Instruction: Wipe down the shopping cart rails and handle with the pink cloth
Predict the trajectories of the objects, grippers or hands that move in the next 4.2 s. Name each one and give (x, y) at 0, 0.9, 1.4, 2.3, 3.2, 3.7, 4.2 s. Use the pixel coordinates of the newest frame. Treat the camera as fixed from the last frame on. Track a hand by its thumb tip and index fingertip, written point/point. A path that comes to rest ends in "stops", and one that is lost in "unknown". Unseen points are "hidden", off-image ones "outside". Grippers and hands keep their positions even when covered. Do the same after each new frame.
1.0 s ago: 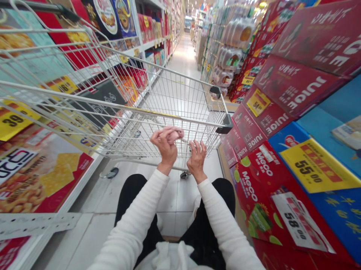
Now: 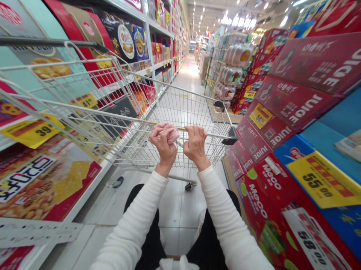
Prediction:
pink cloth: (166, 133) (141, 125) (168, 132) (146, 122) (177, 130) (170, 138) (170, 142)
left hand: (172, 136)/(174, 130) (145, 127)/(144, 118) (171, 136)/(173, 130) (148, 125)/(147, 118) (177, 132)/(177, 123) (176, 140)/(177, 138) (176, 146)/(178, 145)

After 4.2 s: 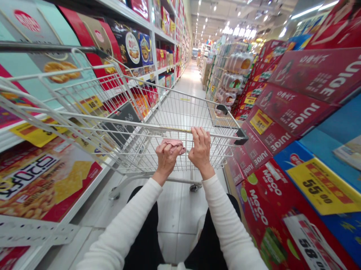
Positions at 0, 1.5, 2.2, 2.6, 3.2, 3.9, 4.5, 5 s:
pink cloth: (173, 145) (173, 152) (172, 141) (172, 146) (169, 152) (174, 170) (178, 166) (166, 168)
left hand: (179, 148)/(181, 148) (175, 154)/(179, 151) (177, 149)/(181, 145) (173, 154)/(178, 151) (172, 159)/(175, 156) (175, 169)/(178, 169) (178, 169)/(181, 169) (165, 172)/(169, 171)
right hand: (195, 149)/(191, 130) (188, 162)/(184, 151) (189, 164)/(184, 152) (189, 164)/(184, 152) (189, 166)/(185, 153) (189, 166)/(185, 154) (190, 165)/(186, 155) (188, 172)/(185, 160)

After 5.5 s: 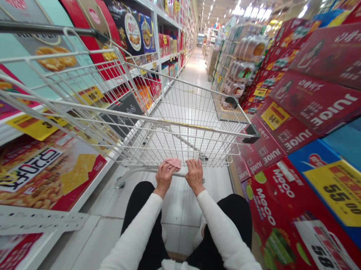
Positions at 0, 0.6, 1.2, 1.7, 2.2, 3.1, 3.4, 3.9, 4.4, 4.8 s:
pink cloth: (172, 164) (159, 156) (161, 157) (149, 126) (124, 115) (156, 134) (158, 132) (162, 139) stops
metal wire shopping cart: (168, 121) (166, 122) (165, 126) (163, 126) (160, 129) (158, 127) (160, 126) (162, 126) stops
left hand: (171, 167)/(175, 167) (160, 161)/(164, 159) (162, 160)/(167, 161) (151, 136)/(156, 134) (133, 125)/(139, 119) (160, 141)/(165, 140) (162, 139)/(166, 138) (167, 144)/(168, 144) (165, 142)/(168, 143) (164, 147)/(167, 146)
right hand: (190, 169)/(185, 161) (183, 162)/(178, 151) (188, 163)/(181, 151) (191, 150)/(190, 131) (191, 144)/(189, 123) (190, 151)/(183, 135) (190, 149)/(182, 134) (191, 150)/(184, 135) (185, 159)/(180, 147) (184, 162)/(177, 150)

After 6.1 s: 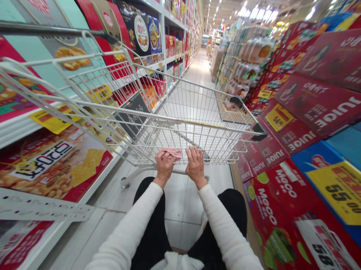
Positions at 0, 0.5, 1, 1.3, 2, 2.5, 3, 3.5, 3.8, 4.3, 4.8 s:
pink cloth: (171, 154) (173, 159) (176, 158) (170, 154) (172, 160) (176, 157) (176, 157) (182, 156) (154, 146) (148, 142) (159, 132)
left hand: (174, 157)/(176, 157) (175, 161)/(178, 160) (179, 162)/(181, 161) (175, 161)/(177, 159) (173, 164)/(176, 162) (179, 161)/(179, 161) (176, 161)/(179, 158) (178, 161)/(180, 157) (162, 154)/(161, 147) (156, 148)/(154, 140) (165, 142)/(164, 135)
right hand: (192, 163)/(186, 150) (192, 168)/(188, 158) (192, 169)/(188, 158) (192, 169)/(188, 158) (192, 170)/(188, 159) (193, 170)/(189, 159) (193, 166)/(189, 156) (195, 160)/(190, 148) stops

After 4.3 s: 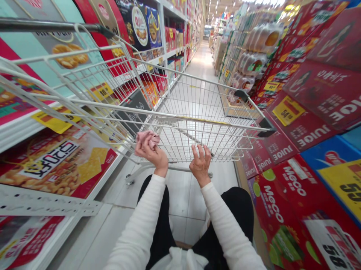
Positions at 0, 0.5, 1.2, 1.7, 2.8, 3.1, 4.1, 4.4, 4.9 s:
pink cloth: (148, 140) (159, 129) (187, 133) (182, 130) (153, 121) (168, 123) (128, 119) (135, 124) (143, 128)
metal wire shopping cart: (177, 118) (175, 119) (175, 119) (173, 120) (171, 122) (167, 122) (163, 123) (159, 124) (160, 122)
left hand: (156, 145)/(154, 138) (165, 139)/(164, 132) (185, 138)/(187, 134) (180, 135)/(184, 129) (158, 128)/(163, 117) (172, 130)/(180, 120) (128, 127)/(126, 114) (138, 131)/(143, 124) (150, 137)/(154, 128)
right hand: (197, 159)/(192, 146) (198, 159)/(193, 146) (199, 160)/(193, 147) (199, 160)/(194, 147) (207, 158)/(203, 147) (199, 139)/(197, 117) (201, 139)/(197, 119) (202, 139)/(198, 119) (189, 148)/(188, 130)

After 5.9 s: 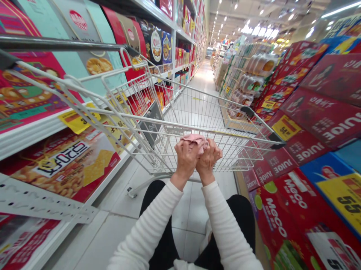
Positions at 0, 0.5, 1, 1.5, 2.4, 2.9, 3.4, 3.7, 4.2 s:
pink cloth: (193, 142) (179, 144) (167, 144) (150, 142) (165, 147) (182, 155) (187, 150) (189, 150) (199, 147)
metal wire shopping cart: (179, 128) (180, 130) (181, 130) (181, 131) (182, 130) (184, 129) (186, 130) stops
left hand: (193, 147)/(196, 141) (177, 148)/(182, 142) (165, 151)/(169, 144) (155, 148)/(157, 142) (171, 153)/(173, 148) (186, 160)/(189, 156) (191, 157)/(193, 153) (193, 155)/(195, 152) (199, 154)/(204, 147)
right hand: (203, 153)/(203, 141) (203, 155)/(203, 141) (205, 157)/(205, 141) (205, 158)/(205, 142) (206, 159)/(205, 143) (208, 161)/(208, 144) (213, 161)/(209, 144) stops

